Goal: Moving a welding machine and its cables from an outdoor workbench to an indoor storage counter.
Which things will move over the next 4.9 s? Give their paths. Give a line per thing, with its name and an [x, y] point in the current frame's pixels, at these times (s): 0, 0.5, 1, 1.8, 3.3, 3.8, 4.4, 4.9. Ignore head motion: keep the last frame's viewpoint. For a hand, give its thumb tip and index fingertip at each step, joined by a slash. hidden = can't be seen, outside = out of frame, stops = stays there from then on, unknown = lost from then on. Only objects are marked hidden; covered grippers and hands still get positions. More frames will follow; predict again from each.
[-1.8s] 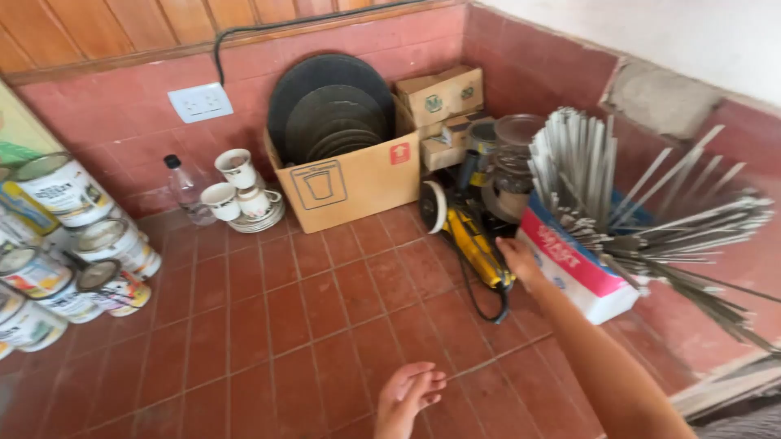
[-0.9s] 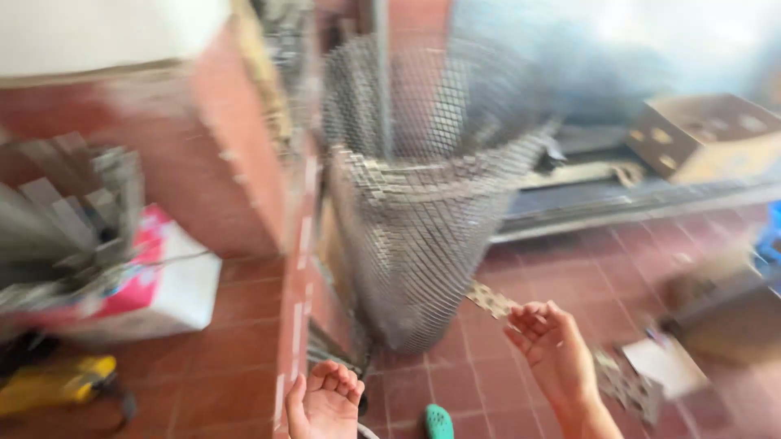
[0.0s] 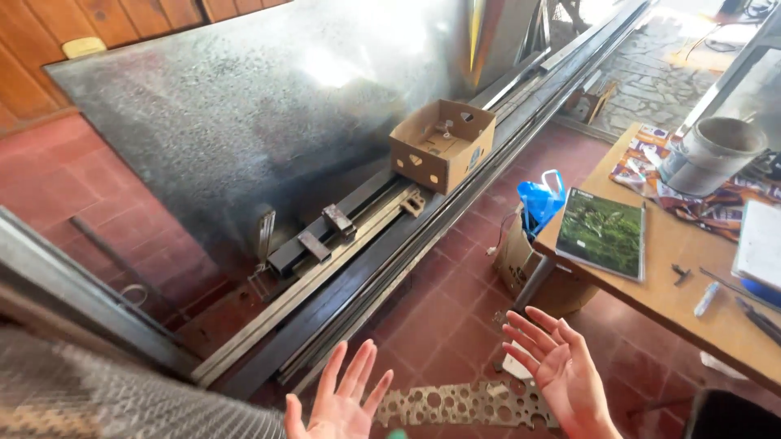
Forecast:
left hand: [291, 391]/[343, 343] [340, 163]/[375, 153] [423, 74]/[449, 75] [477, 16]/[500, 14] outside outside outside outside
right hand: [561, 323]/[526, 310] [544, 166]/[527, 168] [576, 108]/[565, 112] [601, 23]/[592, 31] outside outside outside outside

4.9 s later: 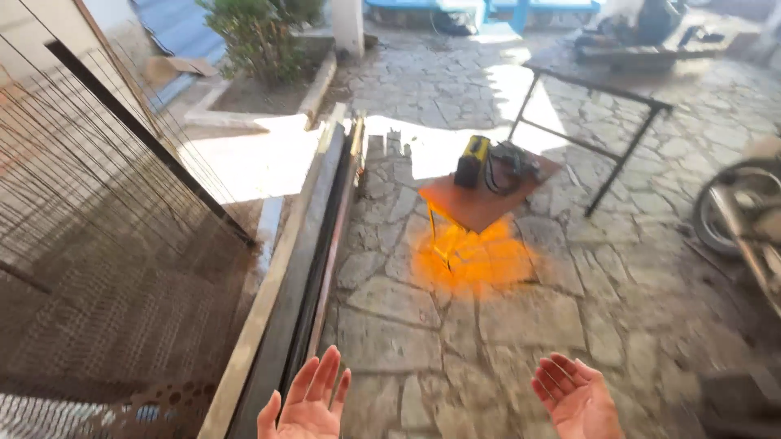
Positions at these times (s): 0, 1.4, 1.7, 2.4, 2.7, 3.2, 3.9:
left hand: [276, 388]/[317, 358] [348, 44]/[362, 38] [362, 39]/[374, 34] outside outside outside outside
right hand: [579, 364]/[555, 358] [434, 51]/[430, 54] [435, 47]/[432, 49] [479, 26]/[479, 29] [506, 9]/[504, 12] [524, 4]/[524, 6] [566, 6]/[567, 8]

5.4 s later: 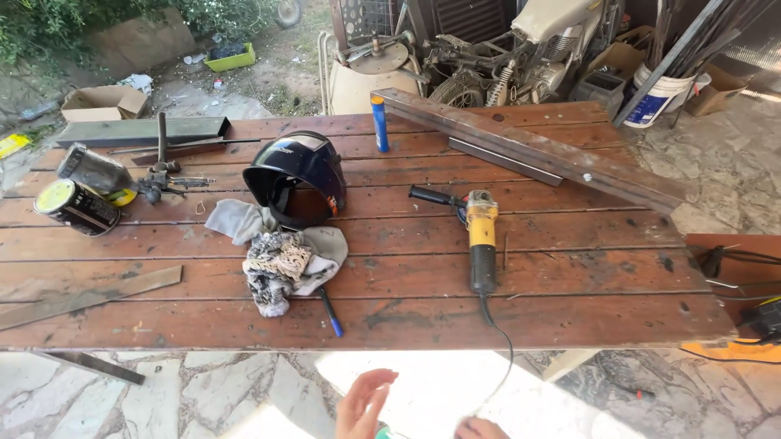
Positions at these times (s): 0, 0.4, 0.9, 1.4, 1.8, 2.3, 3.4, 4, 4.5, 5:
left hand: [391, 385]/[396, 377] outside [369, 179]/[399, 177] outside [439, 248]/[477, 263] outside [605, 427]/[615, 410] [411, 307]/[443, 314] [416, 385]/[449, 391] outside
right hand: [449, 430]/outside [507, 280]/[486, 296] [508, 411]/[495, 437] [529, 184]/[496, 206] [480, 394]/[441, 426] [582, 289]/[550, 320] outside outside unknown

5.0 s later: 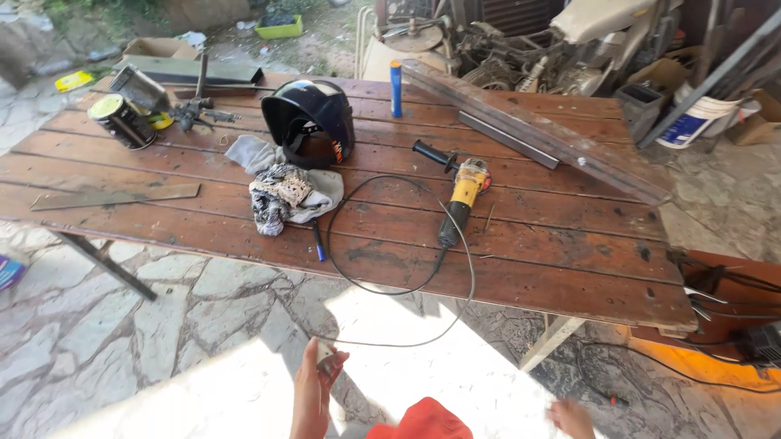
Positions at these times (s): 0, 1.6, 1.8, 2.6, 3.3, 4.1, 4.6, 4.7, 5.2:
yellow and black corded angle grinder: [463, 198] [517, 172] [553, 163] [688, 222] [506, 311] [505, 335] [508, 314] [505, 317] [510, 302]

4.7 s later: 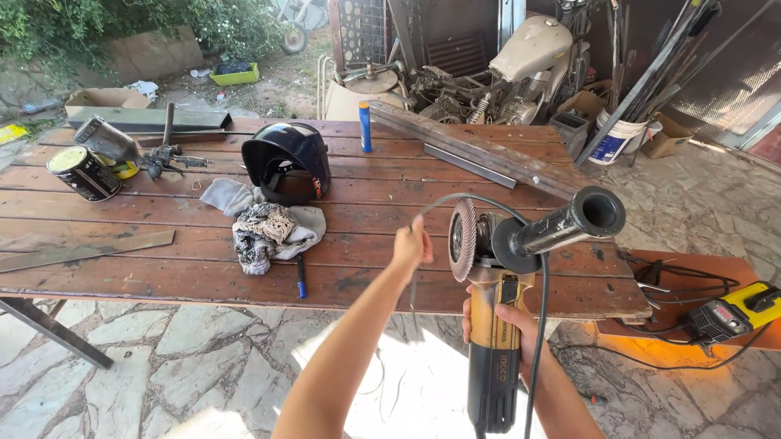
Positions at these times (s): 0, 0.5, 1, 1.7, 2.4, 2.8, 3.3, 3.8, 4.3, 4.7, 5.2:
yellow and black corded angle grinder: [497, 317] [498, 304] [547, 249] [566, 282] [539, 327] [527, 301] [525, 264] [532, 255] [531, 314] [513, 335] [510, 343]
left hand: [419, 215]/[431, 245] [456, 291]/[452, 323] [500, 424]/[483, 422] [443, 270]/[435, 275] [570, 151]/[577, 123] [487, 245]/[486, 237] [492, 403]/[486, 418] outside/[440, 429] [450, 282]/[438, 266] [500, 182]/[489, 182] [479, 265]/[490, 266]
right hand: [497, 306]/[467, 290] [499, 289]/[471, 276] [542, 235]/[535, 223] [548, 268]/[541, 261] [541, 317]/[502, 291] [536, 292]/[485, 272] [524, 262]/[504, 242] [523, 246]/[514, 234] [511, 300]/[501, 290] [513, 324]/[475, 311] [526, 328]/[476, 320]

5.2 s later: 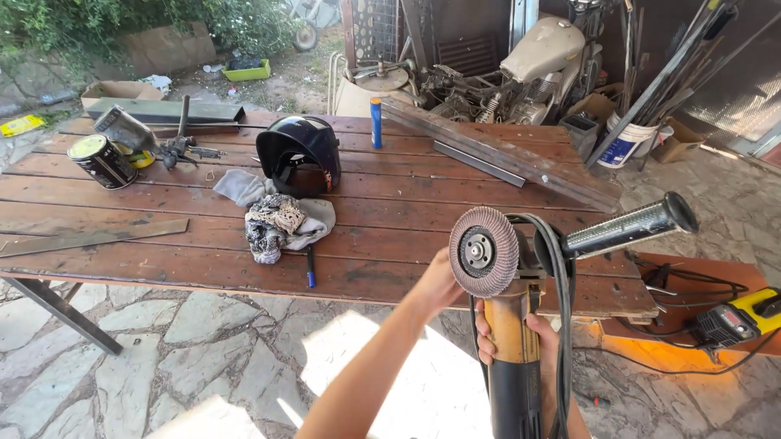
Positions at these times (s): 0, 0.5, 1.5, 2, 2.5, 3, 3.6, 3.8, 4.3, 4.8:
yellow and black corded angle grinder: [512, 332] [528, 336] [572, 343] [639, 405] outside outside outside outside outside outside
left hand: [484, 256]/[495, 257] [495, 298]/[499, 291] [549, 311]/[571, 301] [633, 364]/[641, 374] outside outside outside outside outside outside
right hand: [530, 316]/[479, 309] [548, 320]/[496, 313] [580, 320]/[570, 338] [649, 371]/[641, 367] outside outside outside outside outside outside

